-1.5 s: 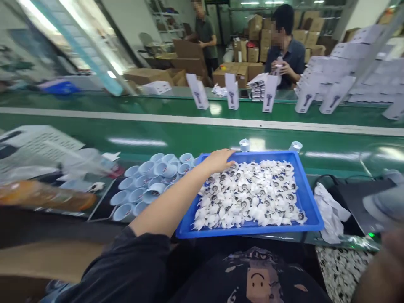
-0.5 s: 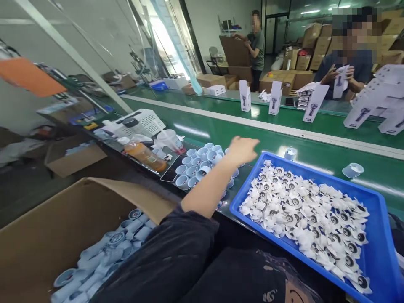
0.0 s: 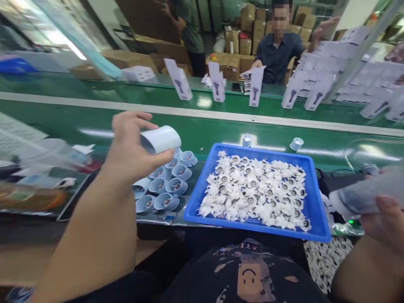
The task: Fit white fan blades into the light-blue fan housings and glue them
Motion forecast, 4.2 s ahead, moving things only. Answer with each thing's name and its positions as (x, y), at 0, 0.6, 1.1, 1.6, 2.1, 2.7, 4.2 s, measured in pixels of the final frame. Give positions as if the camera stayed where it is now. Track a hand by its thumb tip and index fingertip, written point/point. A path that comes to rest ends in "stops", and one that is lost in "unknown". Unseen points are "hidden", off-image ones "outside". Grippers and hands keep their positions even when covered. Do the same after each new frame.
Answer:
translucent glue bottle: (369, 194) (362, 185) (360, 186) (358, 204) (358, 204) (358, 204) (379, 184)
light-blue fan housing: (160, 141) (287, 230) (291, 237) (208, 182) (207, 187) (225, 222) (229, 142)
left hand: (173, 149)/(161, 128) (304, 252)/(298, 226) (300, 256)/(300, 230) (218, 185)/(209, 172) (211, 199)/(204, 179) (232, 229)/(232, 211) (211, 167)/(213, 142)

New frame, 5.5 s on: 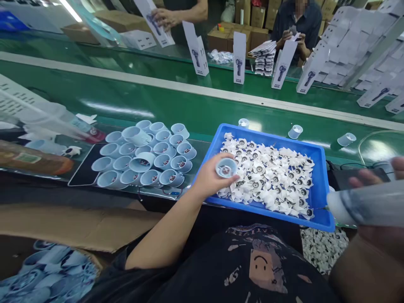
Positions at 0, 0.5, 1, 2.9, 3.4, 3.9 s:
light-blue fan housing: (226, 168) (226, 163) (225, 158) (215, 123) stops
left hand: (243, 177)/(237, 161) (229, 168)/(221, 154) (225, 166)/(213, 148) (198, 116)/(198, 99) (187, 129)/(178, 121) (222, 195)/(240, 157)

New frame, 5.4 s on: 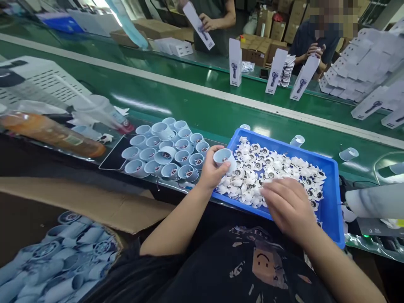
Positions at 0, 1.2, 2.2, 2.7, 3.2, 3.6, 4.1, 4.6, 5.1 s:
translucent glue bottle: (379, 202) (379, 202) (379, 202) (379, 202) outside outside (394, 193) (394, 198) (394, 198)
light-blue fan housing: (224, 160) (241, 186) (223, 111) (224, 125) stops
light-blue fan housing: hidden hidden hidden hidden (236, 148) (307, 221) (306, 222) (229, 160) (234, 163)
white fan blade: hidden (244, 186) (223, 109) (224, 122) stops
left hand: (230, 162)/(222, 148) (247, 190)/(252, 174) (228, 122)/(220, 104) (189, 113)/(181, 99) (234, 157)/(233, 132) (310, 239)/(310, 216) (302, 243)/(307, 200) (244, 166)/(233, 151) (245, 174)/(243, 155)
right hand: (258, 188)/(251, 182) (251, 186)/(246, 183) (284, 211)/(276, 208) unknown

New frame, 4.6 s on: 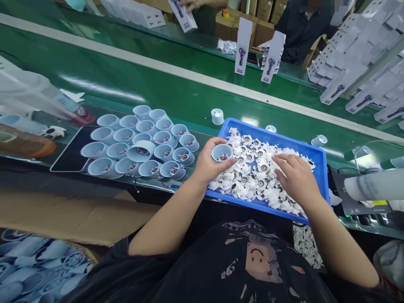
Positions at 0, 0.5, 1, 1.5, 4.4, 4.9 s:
light-blue fan housing: (222, 155) (236, 158) (254, 187) (239, 177) (204, 114) (204, 114)
white fan blade: hidden hidden (263, 188) (241, 176) (203, 111) (203, 111)
left hand: (237, 160)/(225, 144) (239, 169)/(235, 149) (258, 201)/(259, 177) (249, 192)/(247, 165) unknown
right hand: (275, 172)/(272, 167) (276, 170)/(272, 166) (261, 193)/(256, 186) (256, 201)/(252, 206) (282, 222)/(275, 220) (283, 221)/(277, 219)

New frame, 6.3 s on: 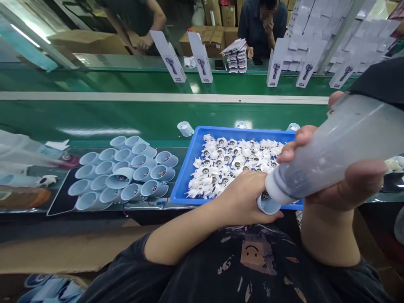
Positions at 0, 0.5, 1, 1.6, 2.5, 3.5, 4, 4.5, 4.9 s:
translucent glue bottle: (338, 147) (335, 150) (348, 153) (348, 153) (348, 153) (348, 153) (345, 152) (340, 152) (334, 151)
light-blue fan housing: (269, 202) (264, 205) (202, 171) (211, 177) (214, 192) (153, 112) (162, 129) stops
light-blue fan housing: (165, 158) (165, 158) (165, 158) (165, 158) (165, 158) (165, 158) (165, 158) (182, 143) (263, 204)
white fan blade: hidden hidden hidden hidden (206, 193) (151, 110) (159, 126) stops
left hand: (279, 212)/(274, 197) (268, 222)/(268, 189) (218, 176)/(212, 162) (227, 185)/(223, 166) (229, 196)/(228, 179) (162, 120)/(148, 103) (176, 152)/(172, 147) (189, 156)/(192, 129) (274, 214)/(270, 197)

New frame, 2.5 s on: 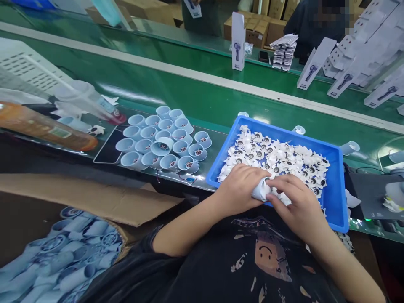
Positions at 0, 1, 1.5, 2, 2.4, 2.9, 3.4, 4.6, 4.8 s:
translucent glue bottle: outside outside outside outside outside outside (395, 211) stops
light-blue fan housing: (261, 189) (205, 94) (207, 112) stops
light-blue fan housing: (202, 138) (202, 138) (202, 138) (252, 135) (310, 215) (309, 222) (232, 157) (260, 185) (261, 189)
white fan blade: (267, 189) (204, 91) (206, 108) stops
left hand: (269, 196)/(270, 179) (209, 103)/(201, 84) (214, 136)/(210, 131) (255, 150)/(260, 123) (317, 228)/(317, 211) (314, 247)/(321, 208) (247, 162)/(236, 146) (269, 195)/(269, 174) (267, 191)/(270, 177)
right hand: (271, 192)/(265, 187) (319, 233)/(307, 231) unknown

